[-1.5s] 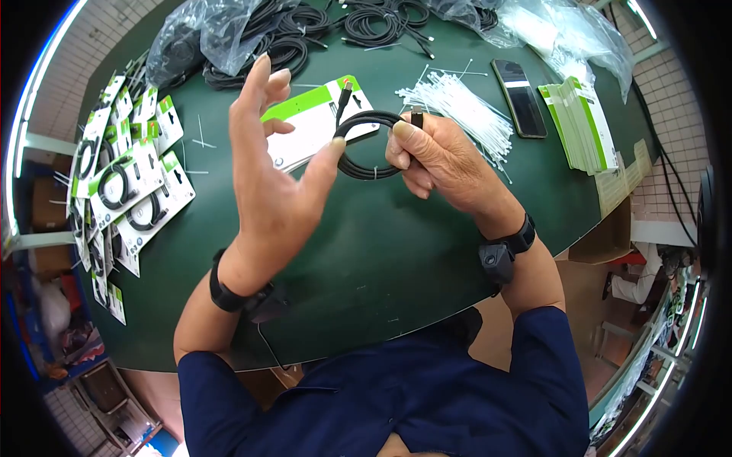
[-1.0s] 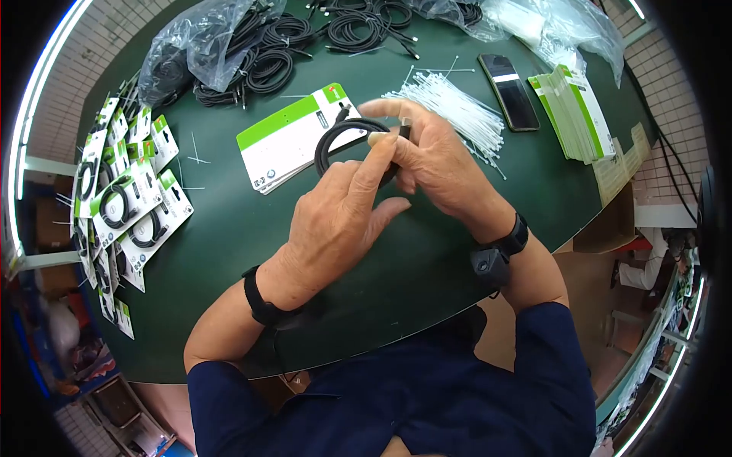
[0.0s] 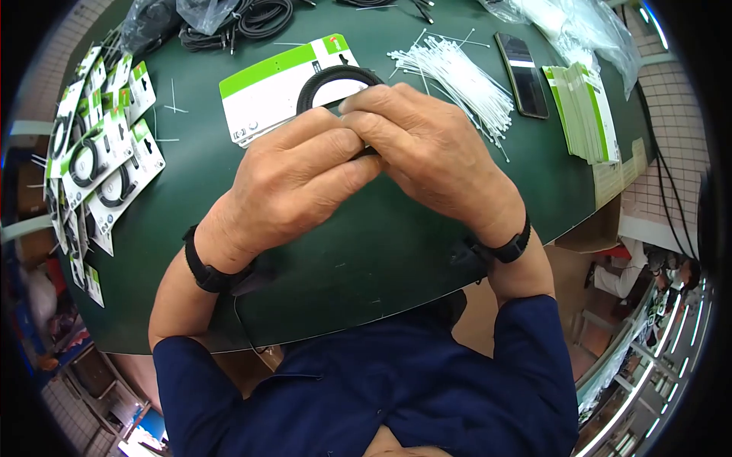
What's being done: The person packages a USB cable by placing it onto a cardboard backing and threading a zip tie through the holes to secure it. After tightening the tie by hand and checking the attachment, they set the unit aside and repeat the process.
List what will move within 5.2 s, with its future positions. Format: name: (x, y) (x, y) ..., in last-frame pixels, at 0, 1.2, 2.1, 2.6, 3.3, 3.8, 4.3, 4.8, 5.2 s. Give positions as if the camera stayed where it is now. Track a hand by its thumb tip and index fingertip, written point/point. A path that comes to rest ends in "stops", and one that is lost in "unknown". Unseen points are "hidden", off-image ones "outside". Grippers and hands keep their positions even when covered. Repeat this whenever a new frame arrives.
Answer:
coiled black USB cable: (341, 97) (352, 115) (351, 96) (389, 55) (411, 59) (402, 66) (375, 78) (364, 68) (330, 107)
green and white backing card: (286, 89) (286, 89) (286, 89) (309, 75) (289, 81) (272, 99) (337, 154) (380, 183) (295, 172)
left hand: (351, 166)/(368, 154) (351, 182)/(368, 168) (330, 153)/(350, 140) (294, 117)/(286, 49) (280, 102)/(281, 51) (257, 70)/(269, 46) (342, 178)/(340, 160) (375, 201)/(393, 174) (272, 164)/(333, 170)
right hand: (382, 149)/(351, 118) (385, 174)/(380, 152) (385, 149)/(376, 139) (412, 111)/(412, 101) (393, 117)/(407, 102) (392, 115)/(410, 99) (365, 145)/(379, 128) (350, 127)/(365, 115) (356, 166)/(351, 161)

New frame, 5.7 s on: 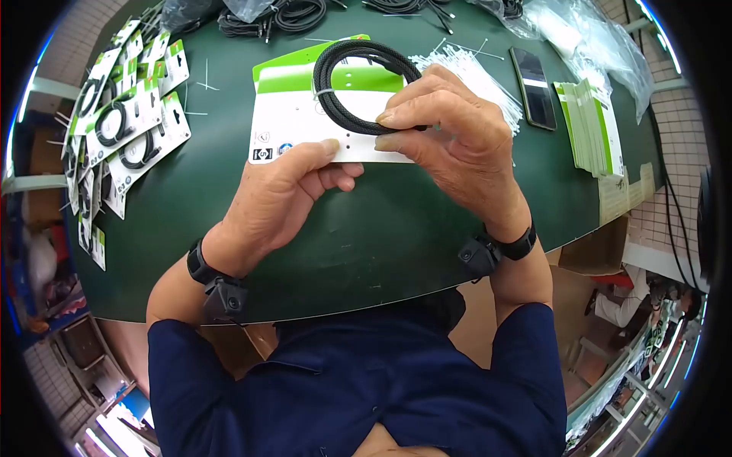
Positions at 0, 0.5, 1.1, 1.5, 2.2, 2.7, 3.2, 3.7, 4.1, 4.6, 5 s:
coiled black USB cable: (366, 87) (361, 91) (337, 115) (333, 115) (336, 121) (334, 122) (338, 118) (315, 89) (292, 79) (306, 89) (318, 116)
green and white backing card: (343, 112) (348, 102) (328, 130) (324, 132) (329, 139) (329, 142) (332, 134) (324, 91) (313, 82) (323, 93) (334, 113)
left hand: (328, 144)/(347, 126) (355, 134)/(370, 121) (336, 117)/(337, 114) (332, 113)/(334, 112) (331, 107)/(343, 134) (330, 110)/(341, 129) (335, 118)/(339, 122) (316, 96)/(309, 81) (291, 82)/(280, 71) (304, 93)/(287, 72) (313, 120)/(303, 95)
right hand: (381, 146)/(387, 118) (380, 141)/(377, 119) (349, 166)/(341, 140) (352, 164)/(339, 138) (354, 160)/(346, 140) (347, 159)/(340, 142) (356, 157)/(345, 141) (405, 98)/(406, 86) (443, 85)/(452, 83) (442, 86)/(450, 86) (455, 77)/(461, 70)

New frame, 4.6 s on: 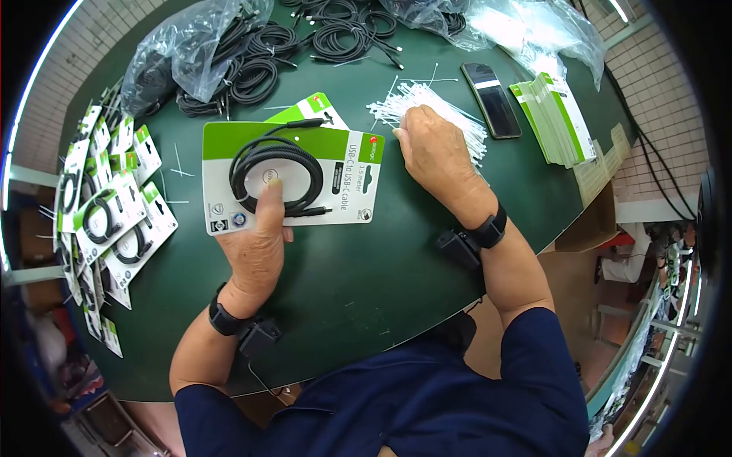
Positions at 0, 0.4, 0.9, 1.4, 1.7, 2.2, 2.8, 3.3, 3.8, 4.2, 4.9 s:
coiled black USB cable: (276, 175) (294, 199) (437, 263) hidden hidden hidden hidden hidden hidden hidden hidden
green and white backing card: (293, 177) (306, 196) (385, 296) (385, 303) (387, 311) (388, 315) stops
white zip tie: hidden (413, 118) (390, 153) (367, 152) (393, 197) (384, 240) (384, 237) (376, 228) (372, 230) (385, 246) (392, 259)
left hand: (275, 180)/(254, 160) (290, 205)/(274, 181) (354, 295)/(372, 275) (359, 298)/(384, 282) (356, 305)/(384, 294) (355, 312)/(383, 299) (353, 314)/(383, 297) (354, 312)/(383, 295) (359, 311)/(382, 294) stops
right hand: (402, 129)/(410, 128) (414, 119)/(418, 110) (391, 154)/(388, 149) (379, 158)/(381, 153) (386, 198)/(380, 191) (378, 252)/(373, 244) (376, 252)/(371, 241) (368, 238)/(363, 232) (367, 234)/(363, 229) (374, 255)/(373, 244) (378, 275)/(380, 263)

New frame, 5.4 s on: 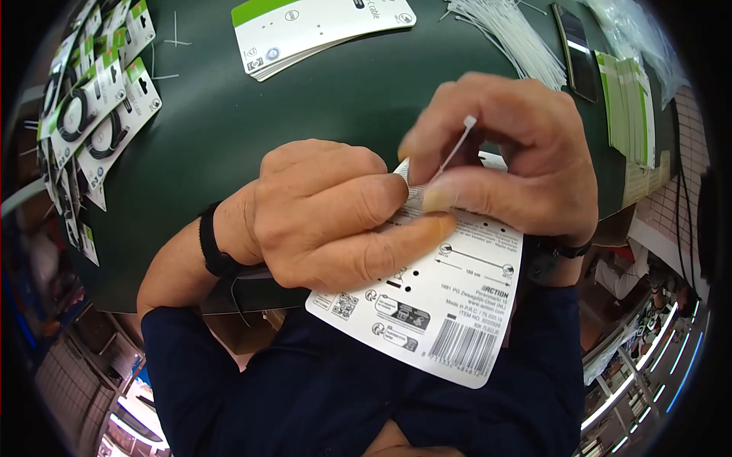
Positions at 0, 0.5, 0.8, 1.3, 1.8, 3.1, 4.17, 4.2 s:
green and white backing card: (426, 268) (374, 4) outside outside outside outside outside outside
white zip tie: (446, 162) (353, 90) (380, 55) (377, 68) (373, 68) (413, 82) (419, 96) (419, 96)
left hand: (397, 236)/(435, 217) outside outside outside outside (393, 1)/outside outside outside
right hand: (436, 191)/(425, 146) (488, 76)/(529, 42) (434, 78)/(441, 52) (425, 70)/(438, 57) (403, 75)/(398, 54) (397, 68)/(404, 51) (405, 70)/(428, 66) (405, 70)/(428, 66)

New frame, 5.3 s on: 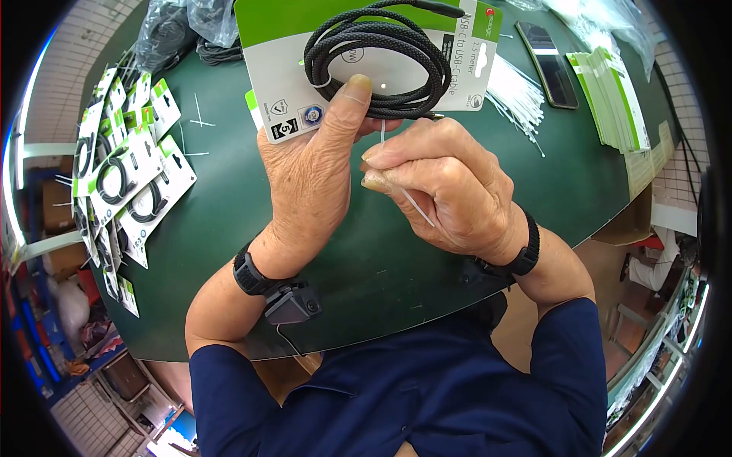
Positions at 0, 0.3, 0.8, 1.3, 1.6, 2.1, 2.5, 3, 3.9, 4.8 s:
coiled black USB cable: (377, 64) (378, 65) (395, 80) (392, 85) (394, 81) (392, 82) (387, 79) (388, 80) (395, 86) (385, 81)
green and white backing card: (368, 62) (371, 65) (387, 74) (380, 73) (379, 73) (373, 71) (369, 69) (370, 70) (375, 71) (386, 67)
white zip tie: (395, 183) (395, 174) (421, 80) (405, 91) (403, 127) (406, 142) (404, 140) (400, 139) (405, 137) (389, 123)
left hand: (359, 80)/(352, 60) (358, 86)/(351, 72) (387, 110)/(382, 98) (385, 110)/(383, 97) (382, 109)/(379, 97) (380, 105)/(376, 91) (376, 100)/(373, 90) (378, 104)/(377, 94) (383, 110)/(382, 96) (381, 108)/(377, 88)
right hand: (364, 177)/(390, 169) (367, 155)/(389, 149) (400, 111)/(413, 102) (406, 107)/(392, 94) (414, 139)/(385, 133) (413, 146)/(404, 147) (409, 141)/(406, 138) (406, 137)/(405, 131) (407, 120)/(403, 114) (416, 115)/(408, 102)

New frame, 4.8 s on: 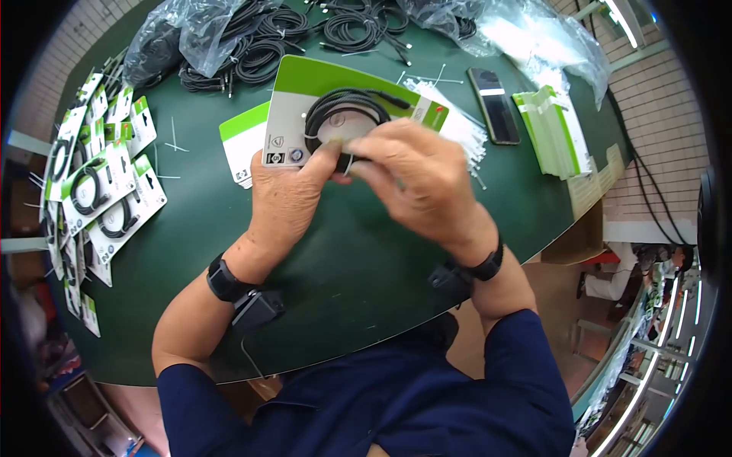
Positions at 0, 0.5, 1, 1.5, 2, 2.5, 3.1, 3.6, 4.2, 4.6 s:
coiled black USB cable: (348, 126) (356, 133) (378, 159) (383, 164) (373, 226) (357, 123) (344, 110) (340, 173) (345, 170) (348, 170)
green and white backing card: (349, 114) (372, 132) (383, 141) (381, 149) (368, 205) (371, 128) (351, 124) (359, 163) stops
white zip tie: (349, 162) (353, 173) (372, 195) (371, 199) (384, 166) (355, 166) (344, 145) (355, 194) (349, 185) (349, 184)
left hand: (342, 149)/(340, 131) (345, 145)/(340, 116) (363, 166)/(362, 140) (366, 179)/(365, 154) (369, 202)/(367, 180) (348, 143)/(351, 135) (318, 116)/(329, 115) (321, 171)/(335, 115) (328, 172)/(334, 151) (324, 174)/(336, 156)
right hand: (371, 156)/(366, 145) (419, 126)/(394, 109) (411, 169)/(388, 145) (380, 182)/(367, 142) (398, 129)/(383, 133) (421, 94)/(401, 103) (414, 103)/(410, 89) (389, 149)/(392, 129) (375, 157)/(376, 142) (375, 163)/(378, 149)

